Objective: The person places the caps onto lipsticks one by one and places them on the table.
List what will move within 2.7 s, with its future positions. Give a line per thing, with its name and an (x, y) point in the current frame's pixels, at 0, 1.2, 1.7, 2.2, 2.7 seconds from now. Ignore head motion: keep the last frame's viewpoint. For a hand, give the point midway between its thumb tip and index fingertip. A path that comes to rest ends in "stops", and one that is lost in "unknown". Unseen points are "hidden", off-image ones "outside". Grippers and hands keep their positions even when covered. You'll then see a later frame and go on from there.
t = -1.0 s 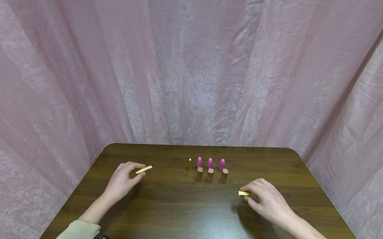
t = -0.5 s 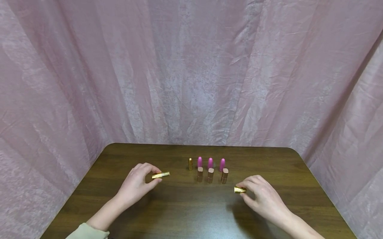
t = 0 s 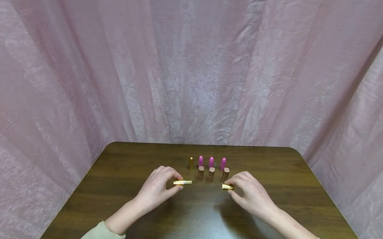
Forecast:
gold lipstick tube: (182, 183) (201, 190) (202, 191) (202, 192) (201, 196)
gold lipstick cap: (227, 187) (212, 191) (212, 192) (212, 192) (209, 196)
left hand: (180, 184) (200, 192) (202, 192) (202, 193) (201, 197)
right hand: (225, 188) (209, 192) (210, 192) (210, 193) (206, 193)

